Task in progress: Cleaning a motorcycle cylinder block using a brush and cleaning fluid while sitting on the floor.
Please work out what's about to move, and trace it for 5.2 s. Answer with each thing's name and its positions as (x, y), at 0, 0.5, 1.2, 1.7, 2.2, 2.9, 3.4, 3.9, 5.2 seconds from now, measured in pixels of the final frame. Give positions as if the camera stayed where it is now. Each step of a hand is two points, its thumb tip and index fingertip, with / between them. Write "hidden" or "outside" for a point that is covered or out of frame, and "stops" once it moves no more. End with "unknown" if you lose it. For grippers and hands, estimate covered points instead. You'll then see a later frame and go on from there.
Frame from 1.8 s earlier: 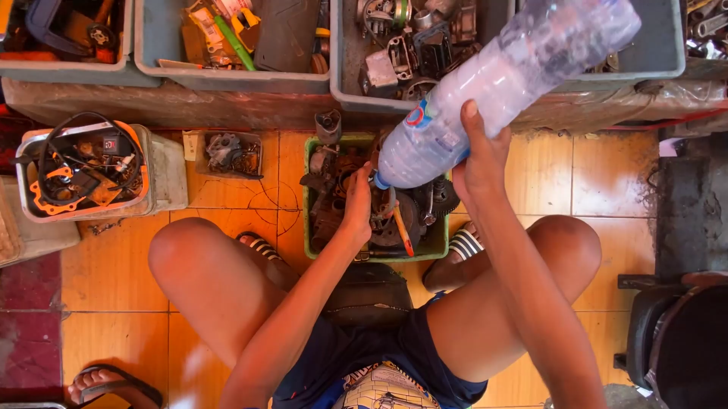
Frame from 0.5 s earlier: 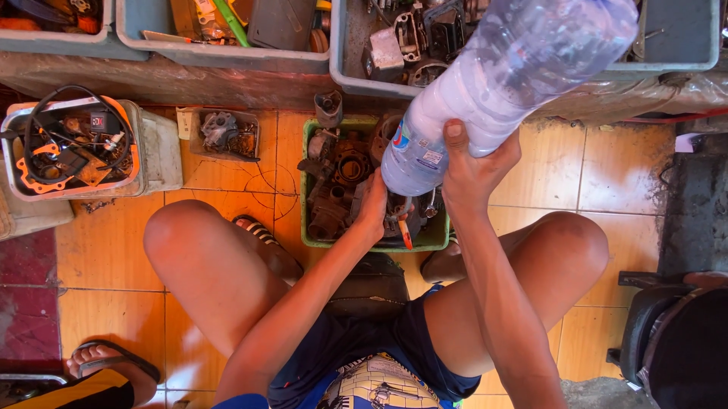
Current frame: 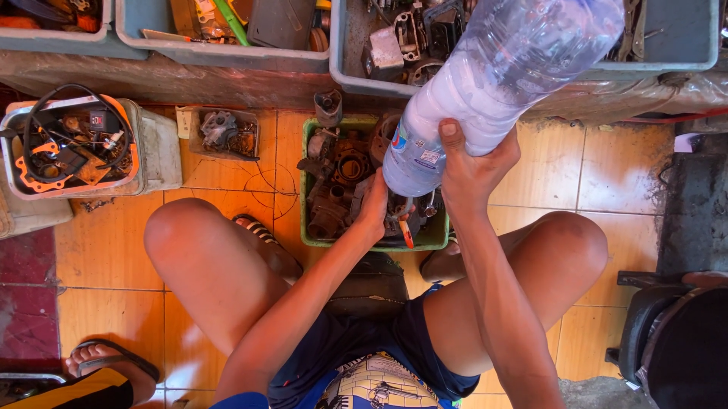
clear plastic bottle with blue cap: (487, 84) (483, 82) (525, 76) (516, 78) (526, 73) (522, 82) (527, 76) (517, 80) (474, 175)
small metal engine part: (395, 207) (395, 206) (388, 195) (391, 197) (394, 199) (391, 192) (384, 187) (379, 184) (414, 192)
left hand: (386, 166)/(394, 173) (386, 167)/(396, 175) (382, 158)/(385, 165) (384, 163)/(388, 162) (387, 172)/(399, 180) (374, 159)/(383, 167) (376, 159)/(374, 165) (361, 151)/(395, 174) (422, 176)/(413, 156)
right hand: (446, 117)/(484, 96) (446, 113)/(481, 95) (515, 71)/(517, 70) (506, 83)/(508, 71) (518, 79)/(523, 66) (510, 88)/(515, 73) (510, 83)/(516, 72) (500, 79)/(507, 78) (490, 155)/(470, 153)

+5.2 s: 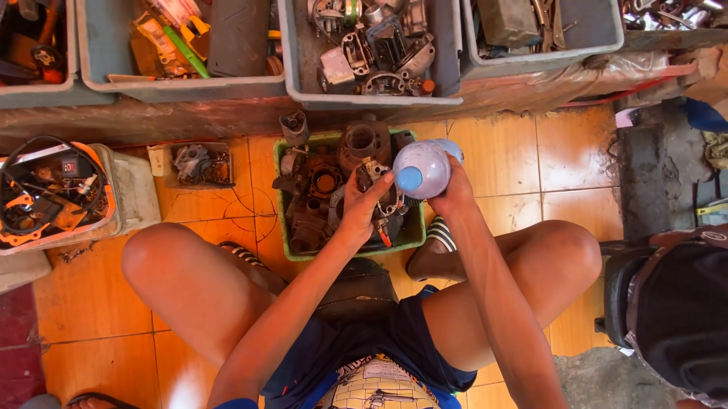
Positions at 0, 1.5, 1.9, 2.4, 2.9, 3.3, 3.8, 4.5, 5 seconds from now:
clear plastic bottle with blue cap: (430, 166) (468, 188) stops
small metal engine part: (381, 191) (445, 194) (438, 205) (377, 200) (359, 201) (355, 190) (347, 188) (354, 198) (347, 199)
paintbrush with orange-tipped handle: (382, 231) (382, 231) (382, 231) (394, 210) (389, 195) (436, 148) (404, 186) (393, 206) (382, 199)
left hand: (385, 174)/(375, 158) (459, 172)/(443, 179) (452, 188)/(455, 186) (377, 177)/(383, 178) (356, 176)/(369, 171) (342, 156)/(363, 156) (326, 158)/(346, 155) (333, 179)/(352, 169) (328, 183)/(341, 176)
right hand: (445, 149)/(428, 150) (476, 186)/(460, 186) (485, 206)/(463, 211) (380, 225)/(391, 206) (389, 200)/(395, 189) (478, 128)/(462, 119) (398, 178)/(392, 180) (385, 199)/(378, 201) (368, 191)/(366, 189)

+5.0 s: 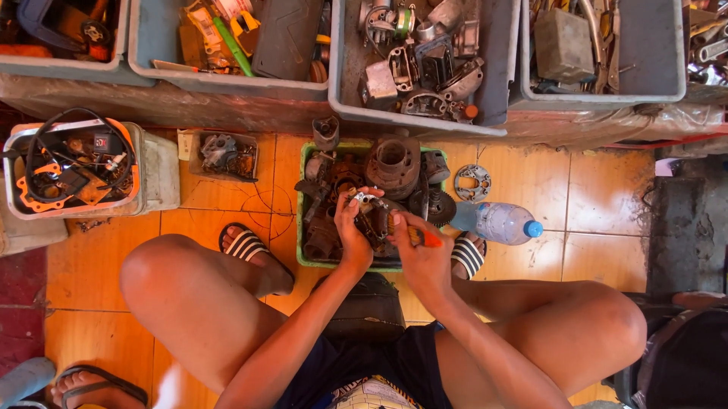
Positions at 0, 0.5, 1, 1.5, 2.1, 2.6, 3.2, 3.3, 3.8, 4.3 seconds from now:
paintbrush with orange-tipped handle: (412, 229) (401, 232) (399, 246) (415, 234) (417, 240) (401, 238) (398, 238) (397, 235) (447, 212) (440, 205)
left hand: (355, 200)/(369, 193) (340, 202)/(354, 192) (351, 198)/(371, 190) (358, 194)/(372, 189) (348, 193)/(372, 190) (345, 187)/(367, 182) (340, 185)/(374, 187) (342, 189)/(371, 187) (338, 187)/(370, 187) (344, 192)/(379, 195)
right hand: (396, 217)/(394, 214) (382, 220)/(376, 220) (378, 237)/(376, 233) (407, 219)/(398, 229) (418, 231)/(409, 231) (390, 228)/(383, 228) (383, 228)/(378, 229) (392, 219)/(380, 222) (454, 191)/(429, 199) (449, 189)/(425, 196)

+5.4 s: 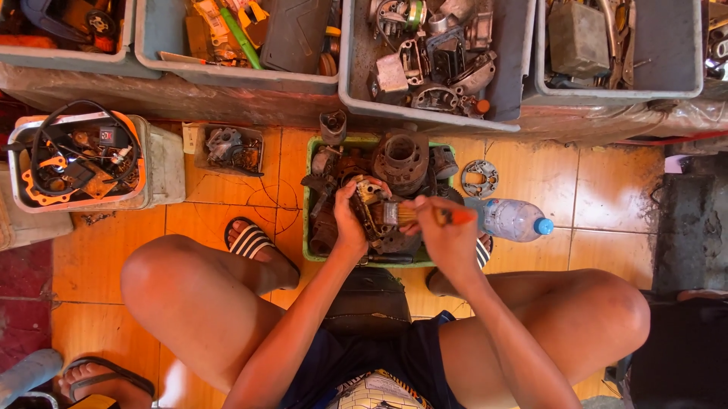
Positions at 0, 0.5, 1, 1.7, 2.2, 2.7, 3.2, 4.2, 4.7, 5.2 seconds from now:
small metal engine part: (371, 210) (371, 209) (384, 201) (386, 202) (384, 200) (380, 197) stops
left hand: (354, 181)/(380, 184) (356, 183)/(358, 178) (368, 179)/(364, 173) (370, 183)/(377, 172) (355, 176)/(372, 167) (351, 176)/(368, 169) (355, 174)/(356, 170) (352, 178)/(349, 171) (353, 177)/(352, 172) (353, 175)/(358, 168)
right hand: (420, 200)/(406, 209) (415, 203)/(399, 211) (402, 209)/(397, 207) (415, 196)/(409, 200) (397, 210)/(394, 204) (407, 207)/(402, 198) (412, 202)/(411, 199) (414, 202)/(412, 199) (411, 204)/(408, 197) (427, 199)/(420, 195)

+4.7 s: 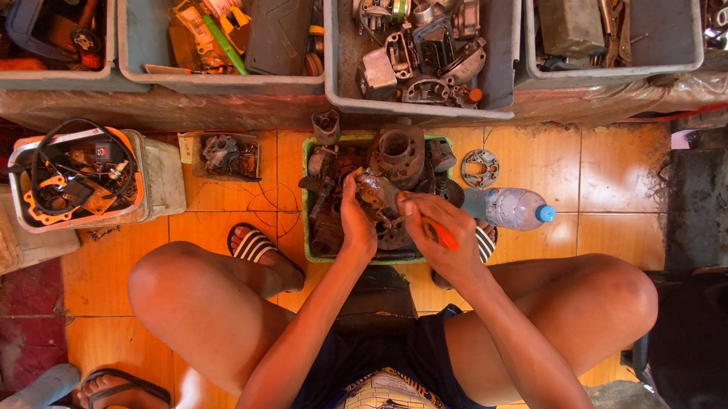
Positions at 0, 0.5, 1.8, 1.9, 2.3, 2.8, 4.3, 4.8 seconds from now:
small metal engine part: (373, 197) (376, 192) (364, 193) (361, 193) (356, 190) (353, 190) (372, 204) (365, 205)
paintbrush with orange-tipped handle: (414, 212) (423, 206) (405, 222) (405, 225) (405, 227) (413, 235) (422, 217) (419, 212)
left hand: (347, 179)/(346, 173) (345, 176)/(352, 168) (333, 181)/(335, 178) (323, 191)/(331, 183) (313, 194)/(325, 188) (310, 197)/(321, 195) (342, 175)/(376, 177) (332, 176)/(362, 181)
right hand: (402, 203)/(399, 197) (418, 197)/(412, 193) (399, 214)/(393, 216) (393, 220)/(387, 220) (393, 225)/(390, 226) (399, 233)/(397, 234) (418, 204)/(412, 211) (424, 198)/(405, 201)

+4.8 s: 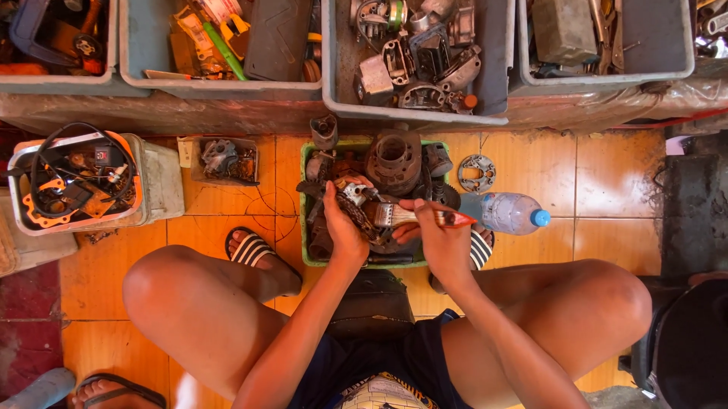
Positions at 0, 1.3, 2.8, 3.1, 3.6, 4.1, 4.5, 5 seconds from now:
small metal engine part: (361, 208) (377, 218) (370, 215) (371, 216) (357, 207) (368, 211) (372, 212) (362, 213)
paintbrush with orange-tipped handle: (414, 215) (415, 229) (414, 224) (400, 232) (403, 231) (413, 219) (410, 226) (421, 213)
left hand: (328, 180)/(359, 184) (361, 184)/(383, 193) (351, 185)/(364, 186) (352, 191)/(360, 193) (335, 187)/(366, 180) (355, 181)/(364, 177) (364, 195)/(356, 191) (353, 198)/(341, 188)
right hand: (419, 201)/(400, 204) (398, 216)/(393, 215) (414, 211)/(397, 217) (397, 215)/(386, 217) (402, 218)/(388, 229) (409, 203)/(394, 216) (402, 210)/(393, 215) (427, 195)/(403, 205)

